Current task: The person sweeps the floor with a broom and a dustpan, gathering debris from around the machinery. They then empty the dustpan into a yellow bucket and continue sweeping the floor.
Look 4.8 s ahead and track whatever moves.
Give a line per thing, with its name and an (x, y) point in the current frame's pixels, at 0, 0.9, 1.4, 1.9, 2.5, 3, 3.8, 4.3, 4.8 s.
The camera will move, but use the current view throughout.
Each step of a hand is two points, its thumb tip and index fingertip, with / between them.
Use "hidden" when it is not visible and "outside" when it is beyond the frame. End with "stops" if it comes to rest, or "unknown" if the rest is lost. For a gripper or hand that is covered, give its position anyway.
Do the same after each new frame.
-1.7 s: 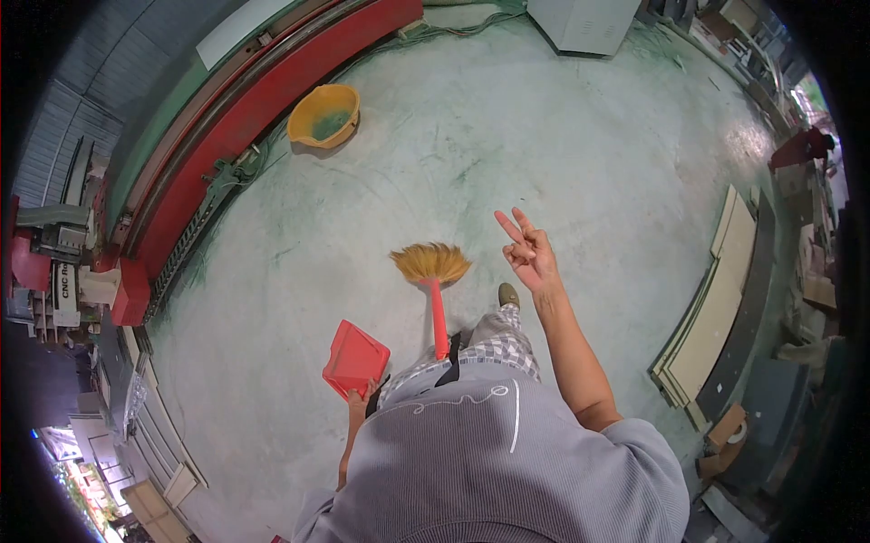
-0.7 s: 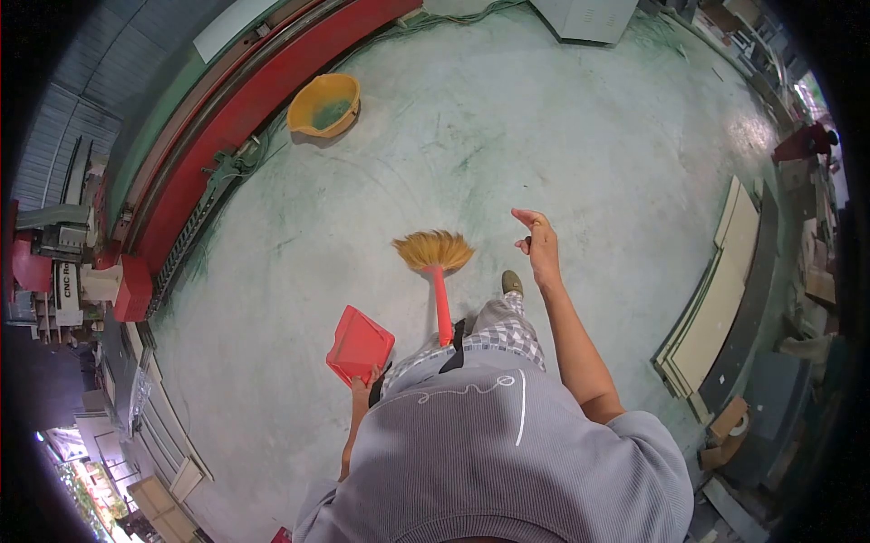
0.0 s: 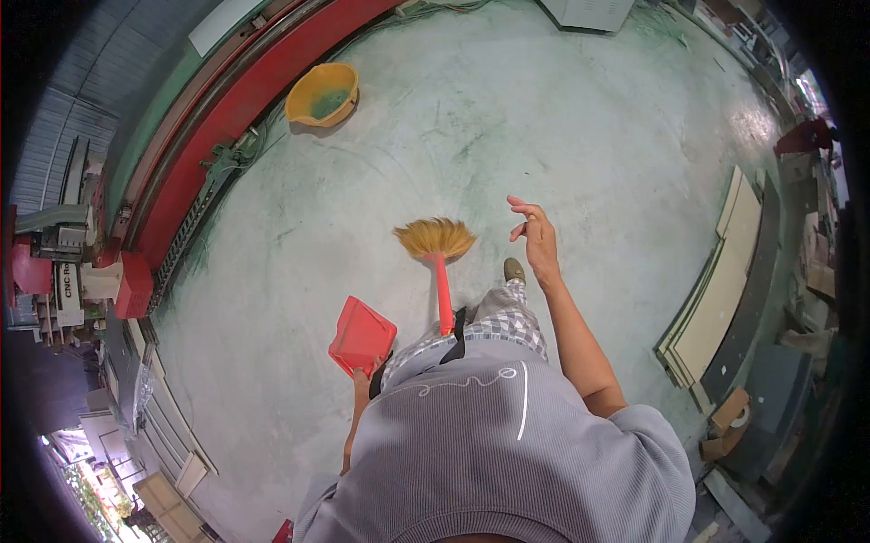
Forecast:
straw broom with red handle: (440, 265) (458, 231) (583, 339) (512, 241) (584, 207) (665, 214) (551, 74) (509, 203) (517, 79)
red plastic dustpan: (362, 338) (357, 335) (372, 307) (359, 308) (361, 329) (420, 257) (448, 283) (434, 325) (447, 300)
left hand: (359, 354)/(372, 348) (358, 362)/(370, 355) (364, 335)/(374, 331) (350, 340)/(363, 338) (356, 360)/(369, 354) (411, 291)/(422, 287) (460, 311)/(468, 301) (444, 358)/(444, 337) (456, 336)/(456, 317)
right hand: (533, 216)/(517, 207) (531, 292)/(524, 295) (581, 389)/(584, 392) (493, 261)/(496, 265) (590, 271)/(594, 282) (639, 241)/(641, 244) (598, 153)/(583, 149) (540, 220)/(526, 226) (559, 106)/(549, 106)

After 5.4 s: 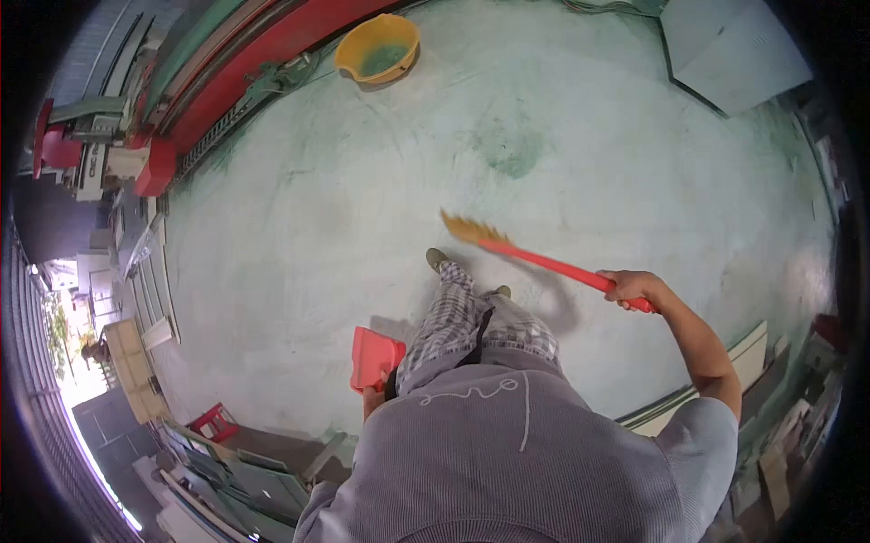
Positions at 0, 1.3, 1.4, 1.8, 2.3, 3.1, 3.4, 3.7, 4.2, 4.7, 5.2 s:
straw broom with red handle: (533, 258) (395, 265) (372, 286) (380, 219) (547, 172) (556, 83) (592, 123) (576, 34) (577, 19) (588, 102) (631, 118)
red plastic dustpan: (375, 358) (356, 373) (348, 363) (323, 335) (379, 359) (346, 117) (390, 107) (404, 57) (419, 9) (457, 6) (491, 4)
left hand: (368, 385)/(378, 374) (358, 393)/(361, 385) (346, 382)/(349, 372) (335, 370)/(342, 358) (366, 371)/(376, 363) (332, 162)/(346, 154) (362, 129)/(377, 128) (401, 69)/(391, 87) (386, 19)/(401, 24) (431, 8)/(442, 16) (458, 7)/(458, 8)
right hand: (611, 296)/(599, 275) (484, 304)/(472, 280) (438, 306)/(427, 293) (428, 240)/(427, 235) (570, 220)/(572, 221) (577, 134)/(577, 144) (607, 197)/(603, 200) (589, 100)/(586, 101) (567, 43)/(567, 50) (559, 143)/(549, 140) (556, 144)/(575, 167)

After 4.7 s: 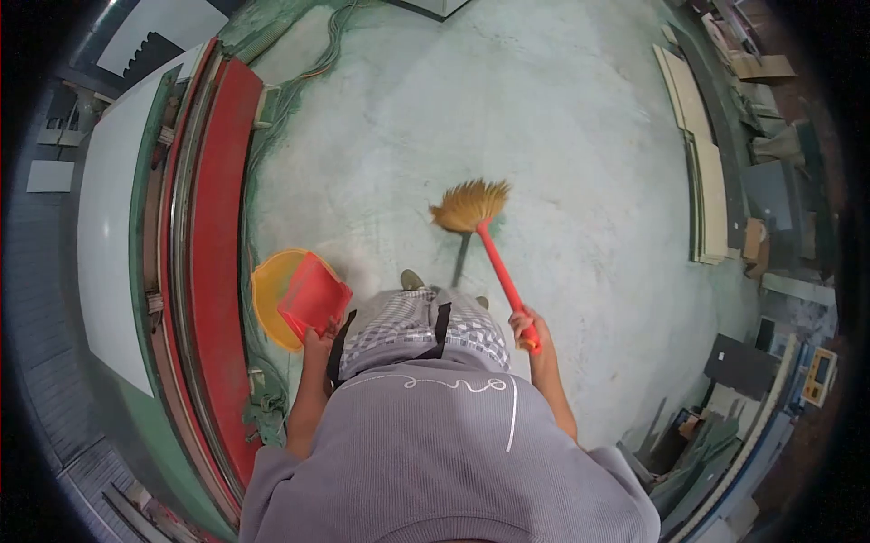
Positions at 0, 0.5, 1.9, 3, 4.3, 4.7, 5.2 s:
straw broom with red handle: (491, 250) (535, 237) (501, 206) (526, 274) (545, 244) (474, 219) (470, 259)
red plastic dustpan: (314, 297) (324, 264) (327, 342) (337, 314) (346, 323) (337, 358) (348, 327)
left hand: (312, 325)/(325, 318) (320, 300)/(323, 302) (323, 376)/(336, 365) (330, 349)/(343, 342) (336, 358)/(351, 351) (330, 383)/(346, 375) (343, 359)/(356, 351)
right hand: (526, 304)/(523, 312) (556, 337)/(564, 318) (514, 255)/(516, 248) (548, 344)/(551, 327) (541, 279)/(544, 280) (486, 262)/(488, 258) (534, 307)/(529, 287)

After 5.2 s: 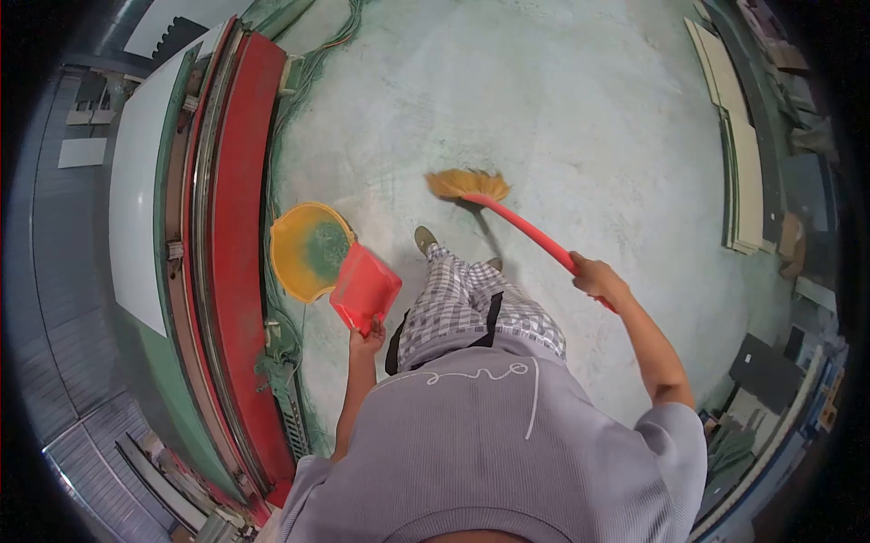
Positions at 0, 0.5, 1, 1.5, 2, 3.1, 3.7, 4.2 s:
straw broom with red handle: (508, 216) (475, 133) (495, 201) (508, 223) (493, 226) (546, 169) (573, 231) (584, 245)
red plastic dustpan: (364, 288) (359, 283) (361, 307) (366, 246) (362, 282) (368, 273) (384, 265) (408, 248)
left hand: (356, 324)/(371, 315) (351, 320)/(365, 314) (347, 329)/(362, 326) (361, 288)/(374, 286) (347, 307)/(361, 307) (348, 305)/(367, 306) (369, 291)/(382, 293) (384, 274)/(396, 281)
right hand: (580, 280)/(575, 255) (506, 181)/(506, 193) (515, 243)/(511, 250) (545, 289)/(537, 296) (518, 282)/(515, 274) (545, 197)/(540, 205) (598, 305)/(594, 309) (573, 288)/(577, 283)

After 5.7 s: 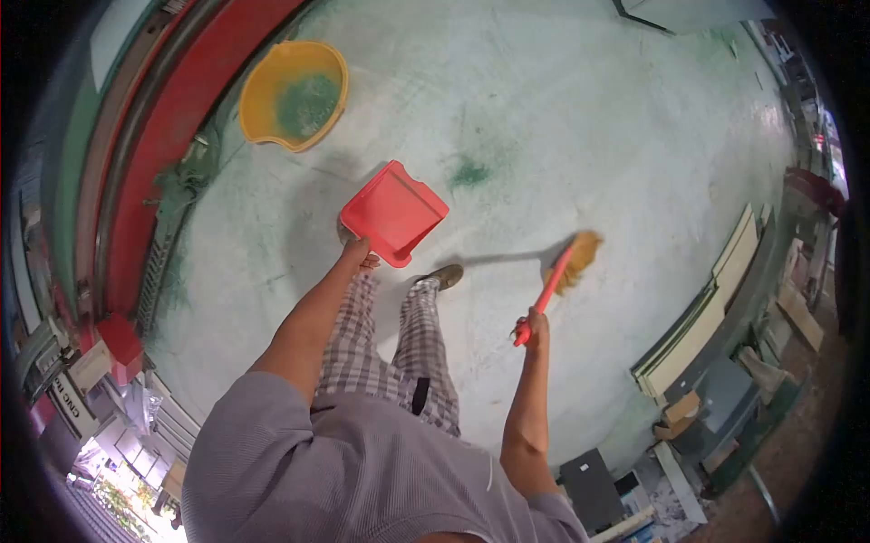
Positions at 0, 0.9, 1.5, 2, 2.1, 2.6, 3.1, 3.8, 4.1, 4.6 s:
straw broom with red handle: (555, 278) (452, 205) (493, 198) (448, 197) (421, 214) (478, 198) (439, 196) (473, 171) (482, 168) (406, 189)
red plastic dustpan: (394, 212) (409, 178) (403, 182) (398, 186) (390, 191) (395, 186) (388, 193) (370, 161) (287, 66) (285, 76)
left hand: (370, 233)/(373, 243) (399, 201)/(391, 198) (389, 201)/(385, 208) (383, 206)/(384, 217) (383, 204)/(377, 214) (382, 208)/(378, 215) (377, 216)/(373, 223) (347, 190)/(352, 198) (263, 112)/(265, 117) (306, 102)/(301, 101)
right hand: (531, 307)/(531, 311) (465, 309)/(483, 289) (503, 350)/(521, 330) (468, 305)/(481, 280) (456, 327)/(468, 303) (498, 346)/(518, 327) (442, 303)/(458, 279) (448, 365)/(469, 349) (435, 352)/(450, 348) (367, 349)/(376, 352)

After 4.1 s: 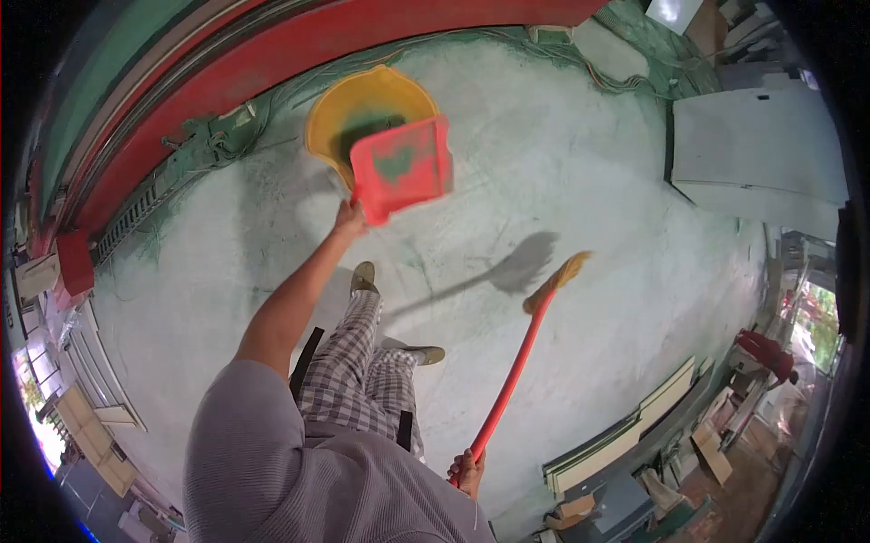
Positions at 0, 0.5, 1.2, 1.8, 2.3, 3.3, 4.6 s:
straw broom with red handle: (526, 346) (465, 334) (502, 377) (449, 504) (459, 510) (514, 528) (240, 480)
red plastic dustpan: (401, 168) (378, 158) (351, 167) (294, 253) (336, 308) (353, 351) (457, 525)
left hand: (363, 200)/(357, 201) (388, 197)/(383, 193) (323, 172)/(325, 173) (251, 250)/(260, 262) (266, 332)/(284, 331) (308, 355)/(315, 361) (480, 515)/(465, 514)
right hand: (468, 451)/(473, 448) (424, 443)/(426, 445) (430, 470)/(432, 466) (418, 510)/(409, 509) (476, 477)/(477, 477) outside (230, 470)/(226, 466)

